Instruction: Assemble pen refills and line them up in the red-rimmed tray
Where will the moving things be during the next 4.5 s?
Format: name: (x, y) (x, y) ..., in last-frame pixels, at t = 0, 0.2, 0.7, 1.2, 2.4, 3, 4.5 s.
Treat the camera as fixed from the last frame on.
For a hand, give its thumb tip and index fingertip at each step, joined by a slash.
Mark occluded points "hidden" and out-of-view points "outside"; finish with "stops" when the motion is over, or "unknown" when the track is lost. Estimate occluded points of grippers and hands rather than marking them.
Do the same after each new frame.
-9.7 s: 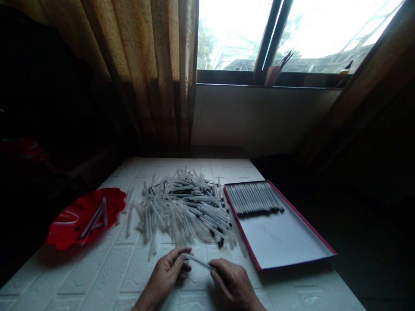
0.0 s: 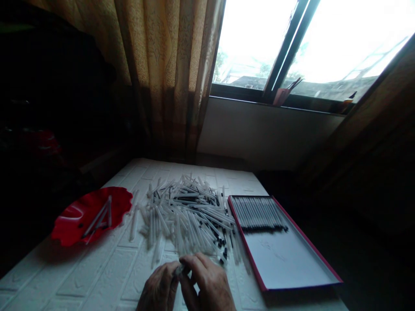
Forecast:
translucent pen barrel: (178, 272) (177, 272) (182, 268) (190, 273) stops
small black pen tip cap: hidden hidden hidden (225, 253) (220, 270) (221, 263) (210, 267)
left hand: (176, 278)/(185, 266) (176, 277)/(183, 267) (179, 280)/(182, 271) (187, 284)/(189, 278) stops
right hand: (184, 275)/(177, 265) (184, 275)/(179, 266) (213, 274)/(206, 273) (237, 260)/(224, 251) (222, 269)/(216, 266) (223, 262)/(217, 268) (212, 269)/(206, 267)

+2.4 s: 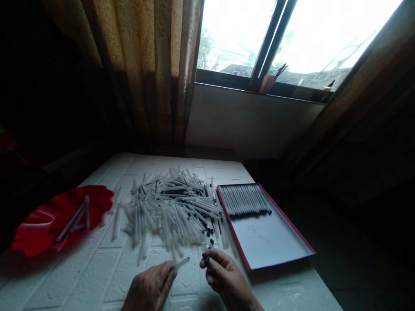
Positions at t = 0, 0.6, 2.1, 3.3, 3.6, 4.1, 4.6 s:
translucent pen barrel: (176, 266) (178, 268) (178, 268) (180, 275) (181, 276) stops
small black pen tip cap: (207, 260) (208, 252) (197, 257) (194, 270) (195, 273) (196, 271) (196, 274)
left hand: (174, 278)/(176, 269) (175, 280)/(178, 269) (175, 278)/(178, 272) (177, 281)/(181, 274) (178, 284)/(181, 277) (178, 283)/(181, 278) (179, 285)/(181, 281)
right hand: (209, 259)/(203, 256) (210, 251)/(205, 258) (200, 260)/(194, 258) (194, 269)/(189, 275) (194, 267)/(197, 288) (196, 271)/(192, 268) (196, 265)/(203, 289)

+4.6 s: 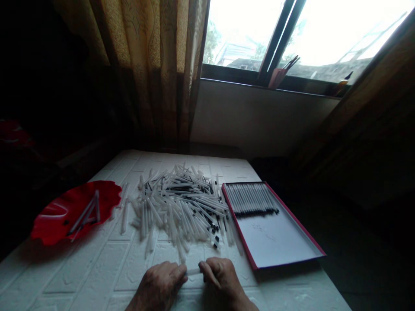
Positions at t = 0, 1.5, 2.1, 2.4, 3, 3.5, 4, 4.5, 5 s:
translucent pen barrel: (188, 272) (187, 269) (187, 269) (187, 269) (190, 268) (198, 250) (200, 248) stops
small black pen tip cap: (202, 270) (201, 265) (201, 265) (200, 266) (204, 264) (211, 253) (212, 252) stops
left hand: (185, 278)/(187, 275) (184, 276)/(185, 273) (184, 275)/(186, 271) (185, 276)/(186, 272) (185, 276)/(187, 270) (172, 233)/(169, 214) (175, 247)/(176, 225) (170, 219)/(174, 215) (180, 216)/(180, 218)
right hand: (201, 261)/(208, 284) (201, 259)/(201, 269) (200, 263)/(199, 266) (202, 265)/(200, 271) (203, 266)/(198, 258) (212, 254)/(207, 256) (213, 254)/(208, 254) (214, 253)/(208, 247) (214, 253)/(206, 248)

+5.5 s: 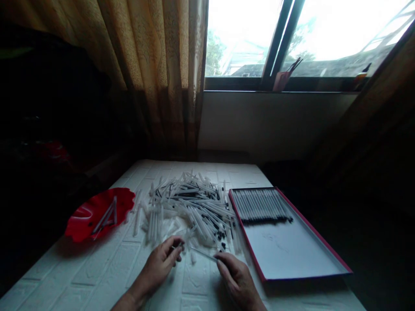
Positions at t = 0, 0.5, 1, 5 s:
translucent pen barrel: (204, 254) (200, 266) (205, 289) hidden
small black pen tip cap: (217, 260) (215, 270) (221, 289) hidden
clear pen cap: (181, 244) (182, 264) (189, 289) hidden
left hand: (183, 244)/(185, 244) (186, 267)/(189, 261) (197, 289)/(193, 299) unknown
right hand: (219, 262)/(213, 259) (218, 270)/(210, 270) (221, 288)/(216, 293) (225, 221)/(222, 222)

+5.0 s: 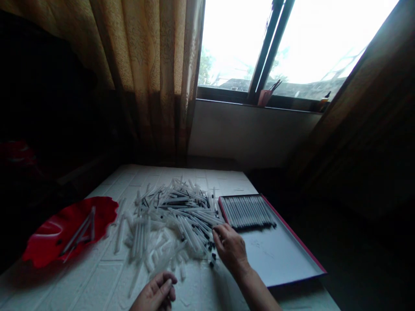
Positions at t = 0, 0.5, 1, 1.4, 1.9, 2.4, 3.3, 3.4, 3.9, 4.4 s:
translucent pen barrel: hidden (208, 252) (224, 288) (221, 273) (222, 262) (221, 261) (207, 280) (206, 280) (207, 282) (213, 282)
thin black ink refill: hidden hidden hidden hidden hidden (202, 231) (186, 248) (186, 248) (192, 254) (207, 268)
small black pen tip cap: hidden hidden hidden hidden (179, 278) (185, 288) (185, 288) (185, 288) (185, 288) hidden
right hand: (216, 231)/(213, 232) (207, 249)/(205, 250) (230, 274)/(229, 270) (220, 281)/(216, 274) (223, 275)/(217, 268) (221, 273)/(217, 268) (214, 289)/(208, 282) (213, 291)/(207, 284) (214, 290)/(207, 281) (216, 289)/(208, 278)

